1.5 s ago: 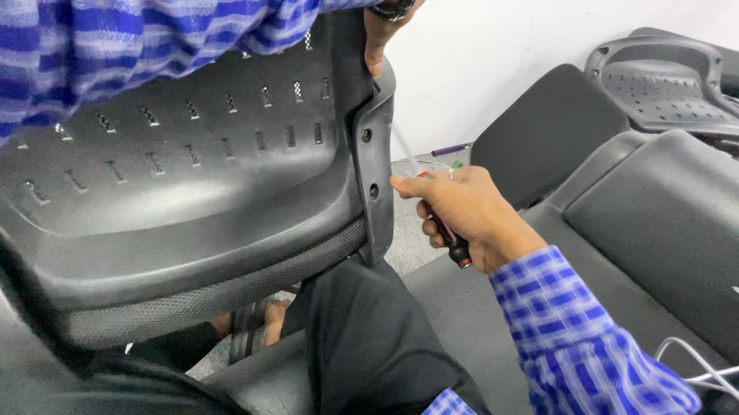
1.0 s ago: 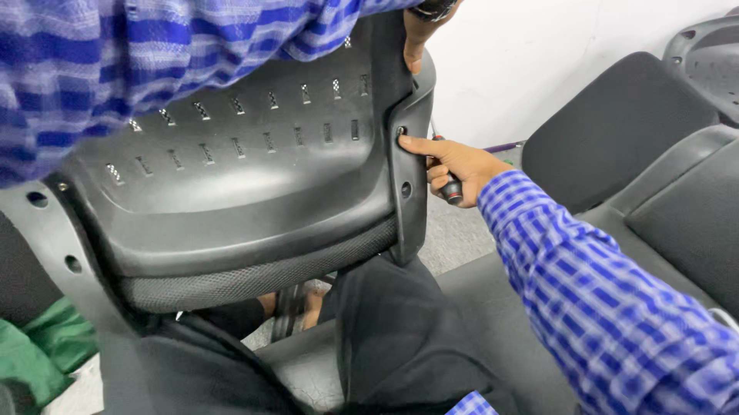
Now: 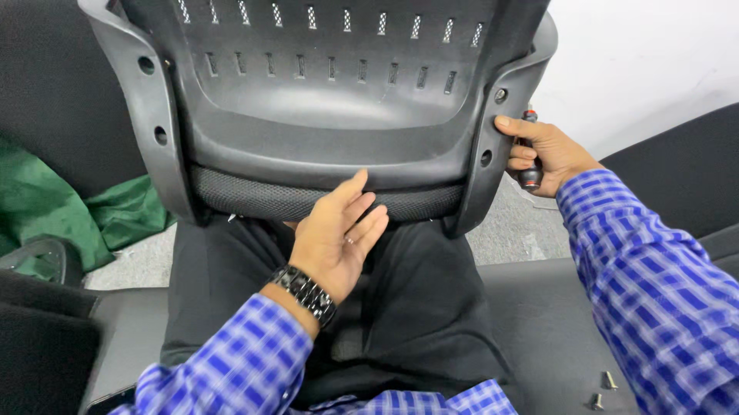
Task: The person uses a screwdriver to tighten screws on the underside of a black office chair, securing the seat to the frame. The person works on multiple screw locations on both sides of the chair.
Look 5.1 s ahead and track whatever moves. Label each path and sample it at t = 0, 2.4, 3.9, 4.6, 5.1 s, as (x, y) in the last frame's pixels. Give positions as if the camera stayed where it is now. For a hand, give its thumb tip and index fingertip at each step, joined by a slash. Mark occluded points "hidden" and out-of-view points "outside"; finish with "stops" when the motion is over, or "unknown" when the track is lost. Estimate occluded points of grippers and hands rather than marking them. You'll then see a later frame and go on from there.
black perforated office chair backrest: (329, 69) (340, 79) (367, 66) (363, 32) (362, 40)
red and black screwdriver: (530, 156) (528, 169) (563, 82) (573, 100) (591, 105)
right hand: (503, 119)/(515, 123) (503, 135)/(514, 135) (512, 61)/(541, 70) (521, 71)/(546, 86) (548, 67)/(568, 76)

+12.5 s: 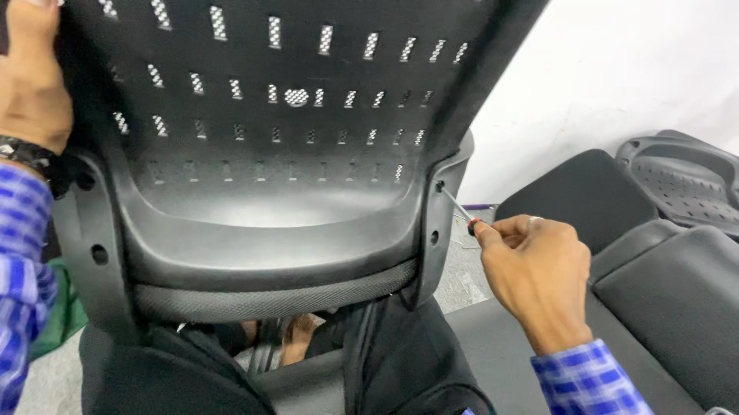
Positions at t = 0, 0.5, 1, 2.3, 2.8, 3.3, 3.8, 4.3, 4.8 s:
black perforated office chair backrest: (294, 121) (278, 116) (296, 111) (302, 106) (302, 105) (303, 108) (308, 105) (305, 108) (301, 106)
left hand: (42, 35)/(41, 13) (34, 26)/(47, 5) outside outside/(49, 65) outside/(61, 52) outside/(55, 66) outside/(45, 67) outside/(47, 64) outside/(38, 57)
right hand: (479, 229)/(495, 238) (479, 232)/(492, 240) (475, 237)/(494, 239) (480, 236)/(500, 240) (480, 231)/(498, 244) (477, 240)/(491, 254) (480, 233)/(491, 258) (470, 227)/(497, 238) (472, 229)/(495, 243)

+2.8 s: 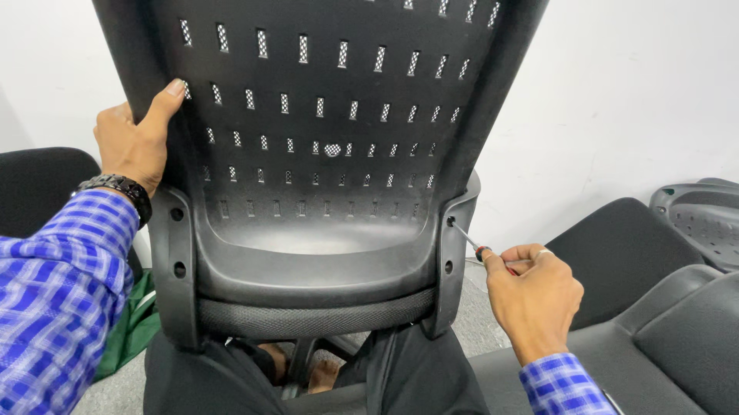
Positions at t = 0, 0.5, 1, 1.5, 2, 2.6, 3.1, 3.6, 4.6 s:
left hand: (180, 87)/(163, 130) (182, 92)/(158, 140) (185, 89)/(152, 140) (179, 90)/(155, 139) (170, 88)/(150, 135) (164, 89)/(148, 131) (165, 88)/(154, 129) (168, 87)/(147, 137) (163, 89)/(155, 122)
right hand: (486, 255)/(506, 268) (485, 264)/(501, 278) (487, 257)/(500, 281) (476, 251)/(503, 261) (476, 253)/(500, 265) (480, 251)/(497, 278) (475, 251)/(502, 270) (470, 260)/(502, 268) (482, 255)/(499, 267)

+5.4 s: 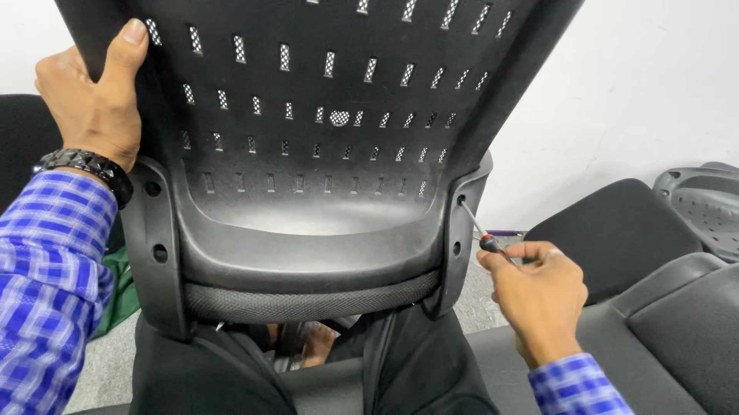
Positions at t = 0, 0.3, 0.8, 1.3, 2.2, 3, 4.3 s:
left hand: (138, 27)/(117, 88) (138, 26)/(121, 83) (137, 26)/(117, 87) (137, 27)/(123, 83) (133, 24)/(125, 65) (132, 22)/(99, 82) (138, 30)/(102, 89)
right hand: (488, 254)/(503, 260) (494, 246)/(495, 254) (498, 249)/(501, 262) (486, 255)/(509, 260) (487, 249)/(516, 260) (497, 251)/(518, 266) (493, 244)/(512, 262)

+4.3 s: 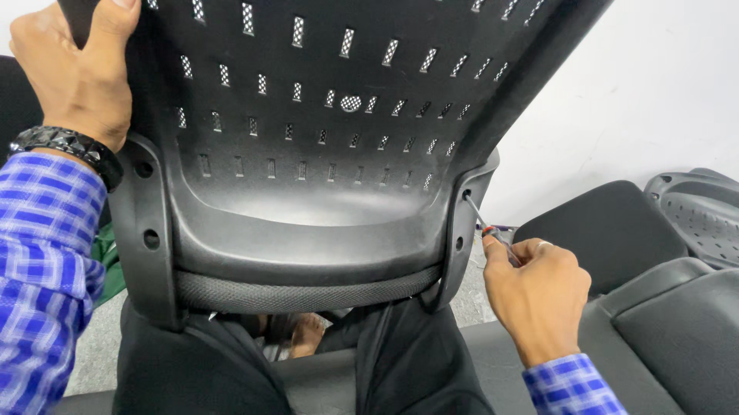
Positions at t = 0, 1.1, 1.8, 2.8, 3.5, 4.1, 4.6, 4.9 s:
black perforated office chair backrest: (344, 120) (342, 121) (346, 120) (346, 124) (346, 122) (335, 123) (322, 117) (309, 118)
red and black screwdriver: (495, 236) (499, 240) (502, 239) (507, 229) (510, 220) (501, 214) (493, 214) (494, 216)
small metal screw: (466, 195) (465, 192) (467, 187) (462, 177) (462, 170) (457, 175) (451, 175) (450, 175)
left hand: outside/(84, 60) (119, 12)/(73, 50) (124, 8)/(72, 47) (121, 34)/(77, 66) (113, 32)/(79, 62) (112, 41)/(86, 45) (98, 32)/(77, 34) (48, 40)/(57, 49)
right hand: (492, 244)/(509, 262) (492, 250)/(522, 249) (504, 234)/(506, 243) (506, 225)/(505, 233) (513, 206)/(502, 215) (494, 220)/(515, 213) (485, 222)/(502, 214) (484, 220)/(506, 217)

